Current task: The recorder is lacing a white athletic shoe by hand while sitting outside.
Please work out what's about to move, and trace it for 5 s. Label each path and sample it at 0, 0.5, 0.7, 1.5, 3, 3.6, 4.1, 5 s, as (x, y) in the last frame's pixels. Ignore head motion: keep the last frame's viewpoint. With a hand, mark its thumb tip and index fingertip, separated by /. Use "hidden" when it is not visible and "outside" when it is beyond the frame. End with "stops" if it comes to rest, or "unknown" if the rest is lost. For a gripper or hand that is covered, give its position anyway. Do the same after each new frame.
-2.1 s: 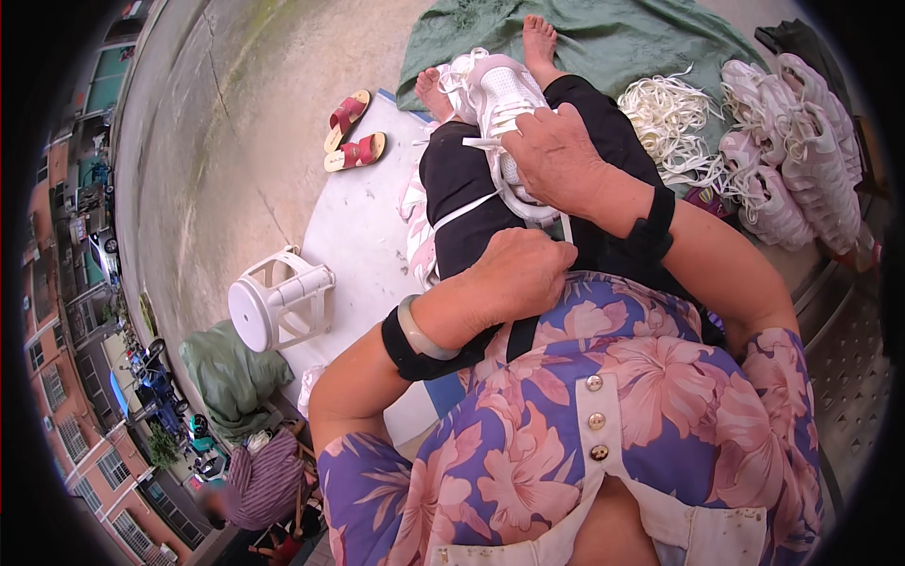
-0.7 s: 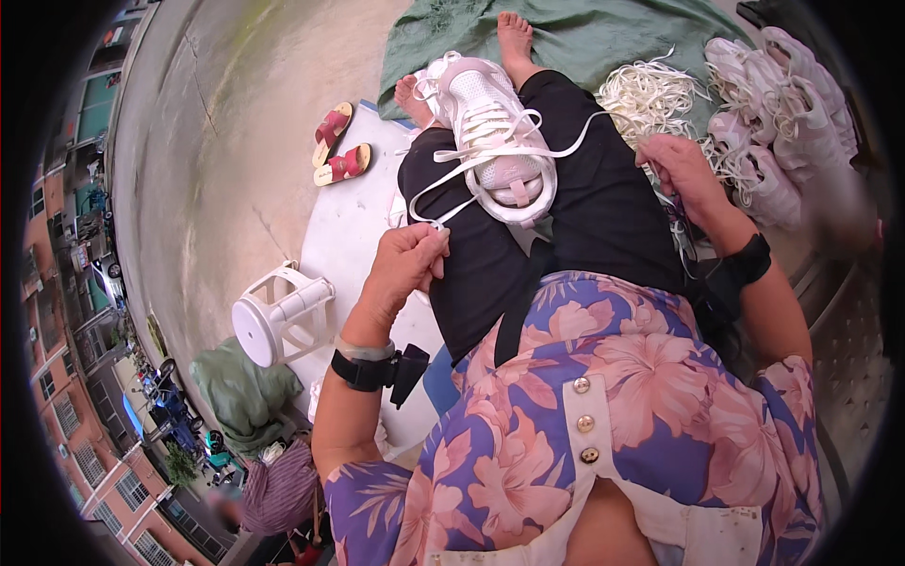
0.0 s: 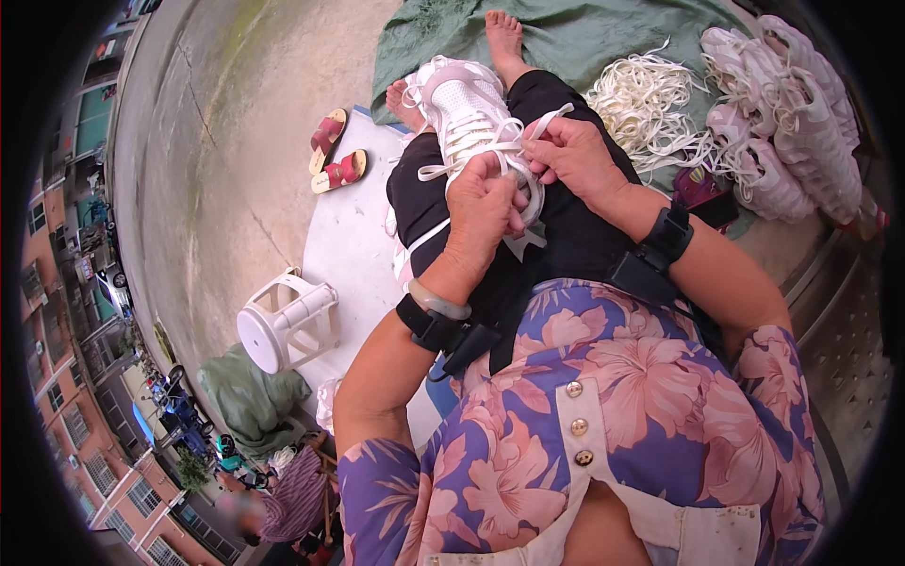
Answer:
left hand: (516, 174)/(516, 164) (516, 174)/(518, 167) (515, 174)/(518, 168) (515, 171)/(522, 164) (454, 258)/(456, 264) (380, 220)/(378, 219) (438, 187)/(447, 200) (451, 167)/(452, 170)
right hand: (524, 142)/(520, 143) (523, 138)/(519, 141) (523, 141)/(519, 142) (518, 148)/(531, 151) (547, 135)/(541, 136) (514, 176)/(508, 171) (502, 174)/(497, 164) (499, 176)/(502, 185)

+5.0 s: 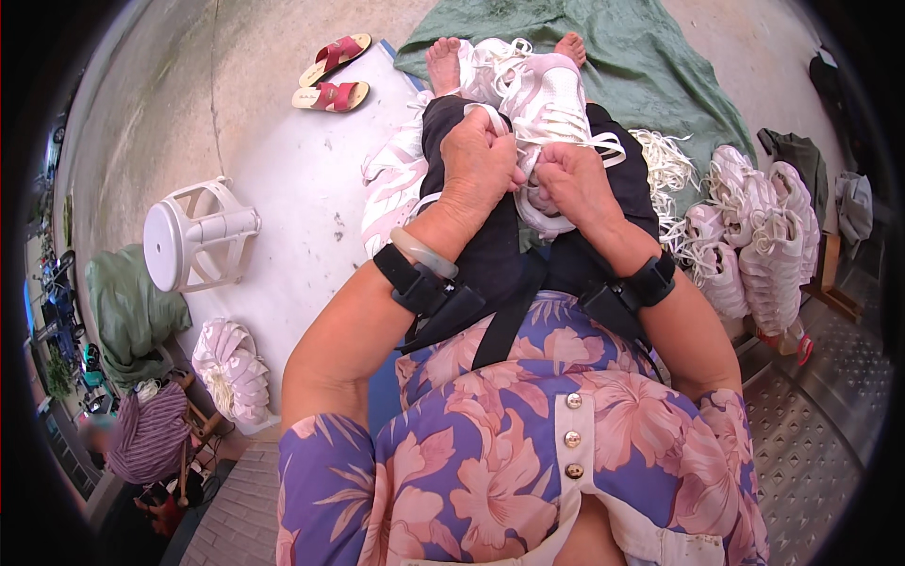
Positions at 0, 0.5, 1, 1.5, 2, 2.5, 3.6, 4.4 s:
white flat shoelace: (549, 133) (557, 134) (548, 129) (542, 145) (557, 141) (565, 144) (567, 146) (559, 151)
stack of pink and white shoe uppers: (392, 198) (392, 198) (392, 198) (392, 198) (392, 198) (399, 205) (377, 205) (407, 235)
left hand: (508, 139)/(507, 142) (528, 133)/(518, 132) (517, 146)/(499, 134) (479, 143)/(482, 141) (347, 157)/(347, 158) (427, 232)/(417, 200) (397, 219)/(391, 227) (348, 250)/(375, 264)
right hand: (543, 171)/(536, 181) (538, 168)/(528, 168) (521, 162)/(519, 168) (591, 207)/(586, 216) (623, 190)/(612, 196) (631, 184)/(622, 193) (630, 189)/(623, 196) (383, 102)/(398, 103)

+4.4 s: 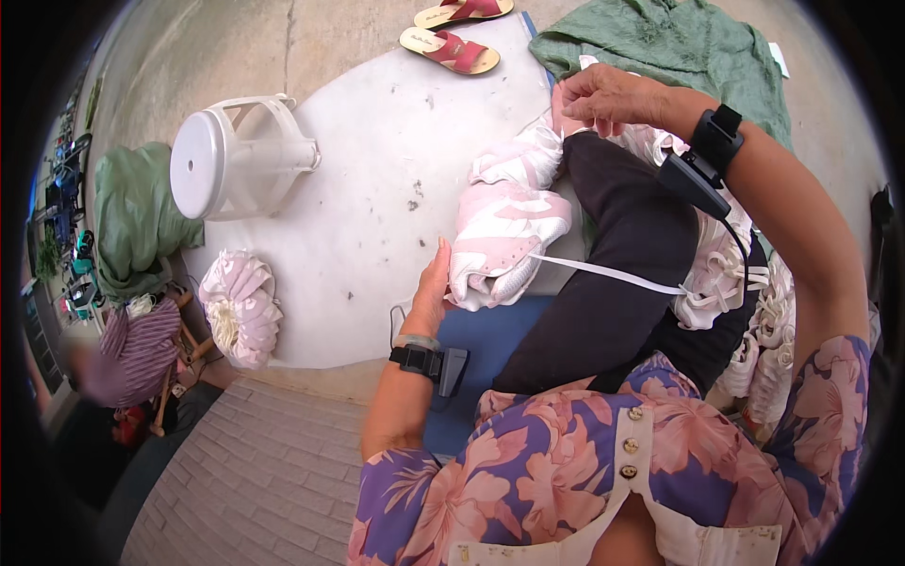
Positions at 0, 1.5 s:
stack of pink and white shoe uppers: (505, 241) (526, 250)
left hand: (440, 239)/(456, 255) (487, 212)/(477, 203)
right hand: (566, 111)/(577, 118) (524, 192)/(520, 149)

